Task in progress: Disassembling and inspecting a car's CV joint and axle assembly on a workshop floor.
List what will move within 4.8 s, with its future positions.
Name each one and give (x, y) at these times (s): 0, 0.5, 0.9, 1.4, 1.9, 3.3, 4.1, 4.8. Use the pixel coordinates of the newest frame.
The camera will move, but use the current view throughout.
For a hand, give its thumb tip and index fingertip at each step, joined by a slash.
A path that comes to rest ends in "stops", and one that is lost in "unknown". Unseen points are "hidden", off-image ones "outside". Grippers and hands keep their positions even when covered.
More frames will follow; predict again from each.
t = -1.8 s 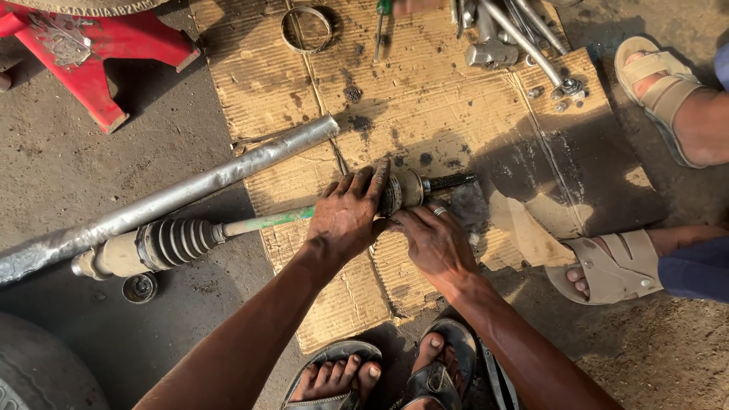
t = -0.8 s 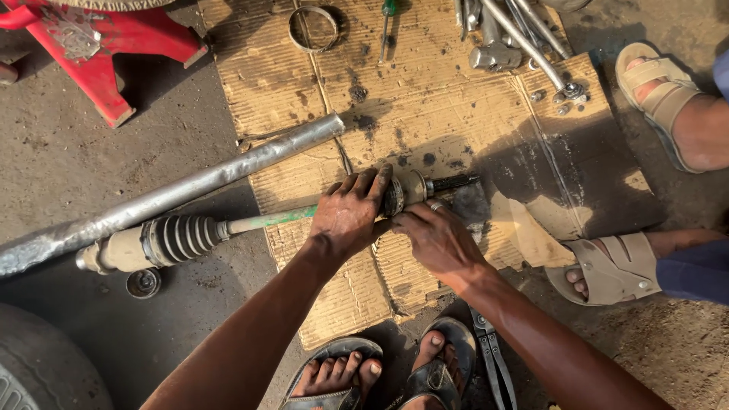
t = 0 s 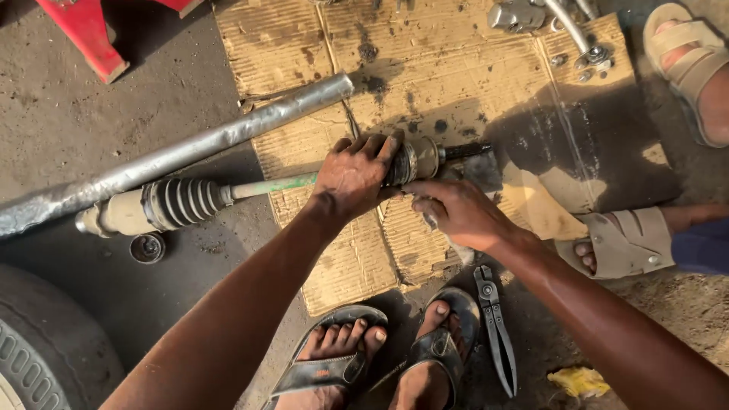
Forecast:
short CV joint housing cup: (122, 213) (122, 218) (125, 215) (120, 213) (120, 213) (123, 211) (111, 216) (107, 215)
thin metal boot clamp ring: (408, 164) (404, 166) (401, 163) (401, 162) (398, 161) (402, 163) (434, 149) (512, 139)
left hand: (402, 200)/(394, 138) (399, 201)/(393, 140) (398, 199)/(392, 138) (399, 199)/(392, 133) (396, 199)/(390, 132) (394, 198)/(391, 129) (361, 157)/(367, 145) (377, 200)/(365, 141)
right hand: (421, 206)/(406, 191) (415, 196)/(405, 192) (413, 191)/(407, 192) (412, 195)/(404, 188) (415, 188)/(407, 187) (403, 195)/(401, 195) (443, 185)/(442, 182) (479, 191)/(506, 168)

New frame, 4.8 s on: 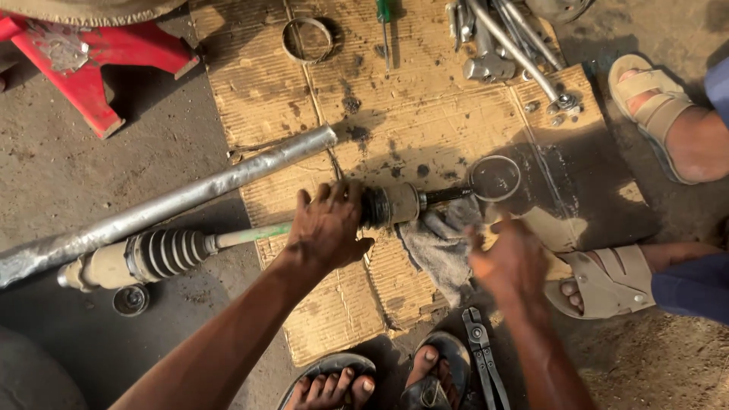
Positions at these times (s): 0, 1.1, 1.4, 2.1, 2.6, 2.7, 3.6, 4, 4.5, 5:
axle shaft with ribbed rubber boots: (276, 230) (281, 232) (282, 227) (283, 233) (280, 234) (277, 235) (275, 264) (272, 259) (266, 271) (273, 240)
CV joint housing with long splined stub: (404, 203) (410, 202) (409, 200) (403, 203) (404, 211) (404, 214) (405, 218) (433, 208) (482, 205) (488, 213)
short CV joint housing cup: (105, 266) (106, 272) (105, 264) (105, 269) (105, 266) (103, 266) (108, 274) (104, 269) (97, 283) (113, 276)
grey cloth rag: (441, 245) (536, 372) (517, 380) stops
left hand: (368, 242)/(355, 186) (402, 220)/(372, 192) (405, 214)/(355, 188) (402, 210)/(372, 216) (399, 210)/(374, 211) (400, 209)/(372, 208) (386, 265)/(388, 244) (389, 272)/(356, 227) (350, 280)/(349, 214) (357, 224)/(363, 175)
right hand: (466, 231)/(491, 208) (542, 313)/(551, 292) (427, 259)/(434, 190) (421, 226)/(396, 186) (417, 229)/(398, 191) (413, 229)/(397, 192) (416, 227)/(387, 207) (434, 227)/(420, 189) (452, 226)/(468, 173) (463, 231)/(479, 185)

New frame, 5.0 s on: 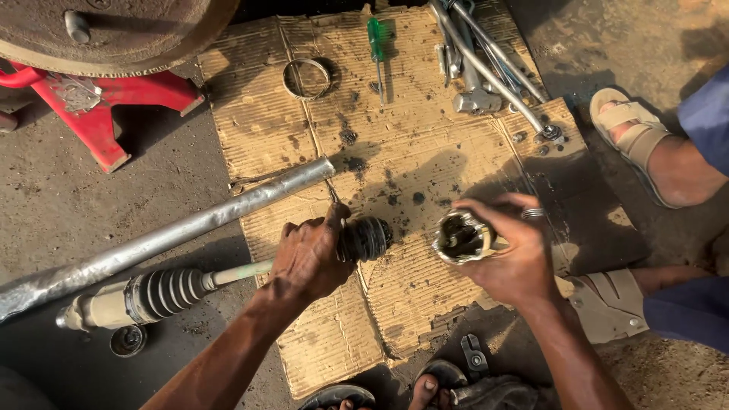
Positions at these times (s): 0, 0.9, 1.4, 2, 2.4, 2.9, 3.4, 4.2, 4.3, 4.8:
axle shaft with ribbed rubber boots: (264, 266) (259, 266) (253, 247) (310, 197) (276, 265) (276, 251) (272, 255) (270, 237) stops
CV joint housing with long splined stub: (467, 236) (418, 268) stops
short CV joint housing cup: (106, 306) (98, 306) (86, 318) (372, 371) (443, 309) (402, 209) (394, 208) (389, 192) (389, 195) (382, 198)
left hand: (347, 249)/(351, 201) (291, 266)/(276, 262) (284, 248)/(277, 227) (291, 142)/(315, 185) (232, 253)/(274, 251) (306, 238)/(300, 248) (403, 232)/(348, 198) (390, 211)/(348, 184) (389, 208)/(348, 181) (391, 215)/(346, 188)
right hand: (446, 253)/(459, 209) (425, 293)/(410, 239) (441, 271)/(458, 236) (382, 361)/(371, 264) (431, 345)/(423, 298) (414, 231)/(388, 196) (405, 223)/(406, 197) (415, 206)/(385, 180) (412, 209)/(382, 181) (381, 229)/(375, 183)

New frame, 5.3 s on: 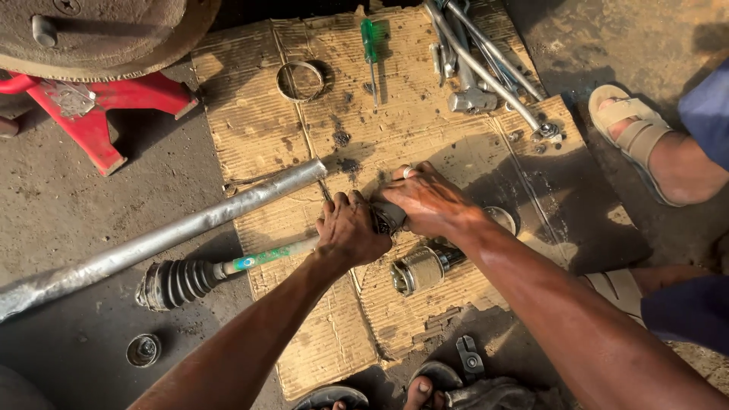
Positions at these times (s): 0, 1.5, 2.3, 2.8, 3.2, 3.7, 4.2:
axle shaft with ribbed rubber boots: (277, 253) (277, 268) (295, 264) (359, 208) (356, 187) (347, 174) (363, 178)
short CV joint housing cup: (393, 214) (495, 193) (480, 190) stops
grey cloth rag: (492, 395) (492, 395) (492, 395) (492, 395) (492, 395) (492, 395) outside
left hand: (385, 238)/(351, 192) (356, 261)/(323, 214) (343, 246)/(341, 241) (392, 174)/(396, 183) (380, 134)/(394, 160) (384, 173)/(373, 159) (356, 203)/(359, 189)
right hand: (423, 205)/(389, 194) (484, 223)/(482, 170) (478, 214)/(472, 171) (495, 246)/(511, 219) (501, 297)/(511, 280) (497, 319)/(506, 307) outside/(517, 370)

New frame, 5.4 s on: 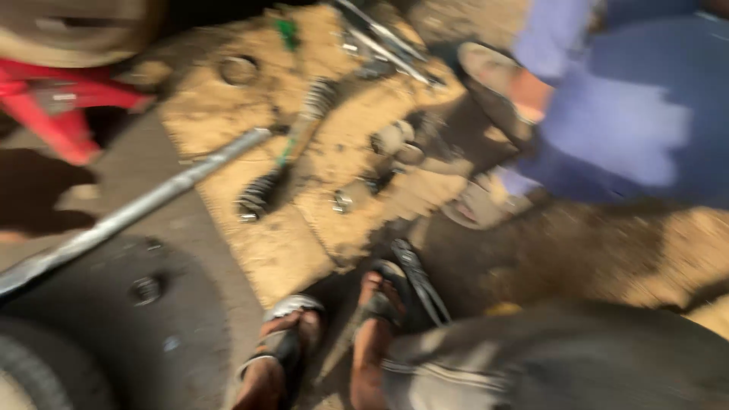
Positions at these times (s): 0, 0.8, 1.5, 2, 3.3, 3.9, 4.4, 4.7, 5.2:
CV joint housing with long splined stub: (355, 194) (355, 194) (349, 202) (335, 199) (284, 268) (288, 272) (289, 272) (286, 273) (283, 281)
small greasy coil spring: hidden hidden hidden (297, 180) hidden hidden hidden (283, 198) (355, 192)
left hand: (104, 219)/(114, 183) outside (49, 288)/(56, 261) (275, 204)/(270, 213) (265, 238)/(237, 225) (271, 239)/(243, 222) (272, 234)/(245, 221) (269, 236)/(244, 223) (278, 243)/(256, 238)
right hand: (534, 373)/(528, 361) (373, 307)/(372, 286) (348, 202)/(323, 166) (313, 193)/(306, 158) (299, 223)/(257, 225) (285, 227)/(259, 226) (269, 227)/(269, 225) (293, 186)/(297, 186) (377, 190)/(371, 188)

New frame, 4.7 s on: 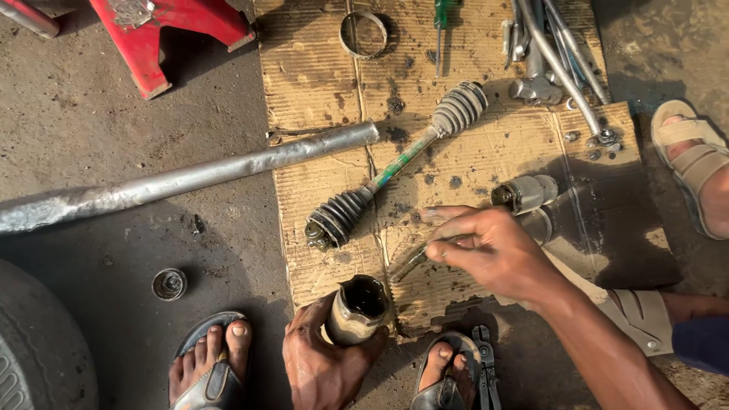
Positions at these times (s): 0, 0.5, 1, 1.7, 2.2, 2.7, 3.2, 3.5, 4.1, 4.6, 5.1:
CV joint housing with long splined stub: (358, 311) (354, 313) (373, 319) (373, 302) (379, 219) (442, 212) (448, 209) (450, 211) (447, 206) (446, 213) (450, 213)
small greasy coil spring: (410, 262) (476, 254) hidden hidden (486, 251) stops
left hand: (385, 325)/(356, 284) (389, 330)/(359, 300) (398, 338)/(370, 301) (386, 340)/(384, 321) (378, 281)/(368, 269) (423, 238)/(424, 218) (431, 224)/(430, 207) (432, 216)/(430, 205) (429, 224)/(428, 202) (432, 232)/(433, 206) (437, 233)/(438, 209)
right hand: (432, 257)/(432, 251) (509, 269)/(498, 259) (470, 303)/(443, 272) (462, 271)/(409, 289) (453, 216)/(432, 215) (485, 243)/(482, 241) (487, 250)/(473, 232) (484, 248)/(470, 234) (480, 247)/(470, 233) (489, 252)/(469, 227) (479, 256)/(462, 229)

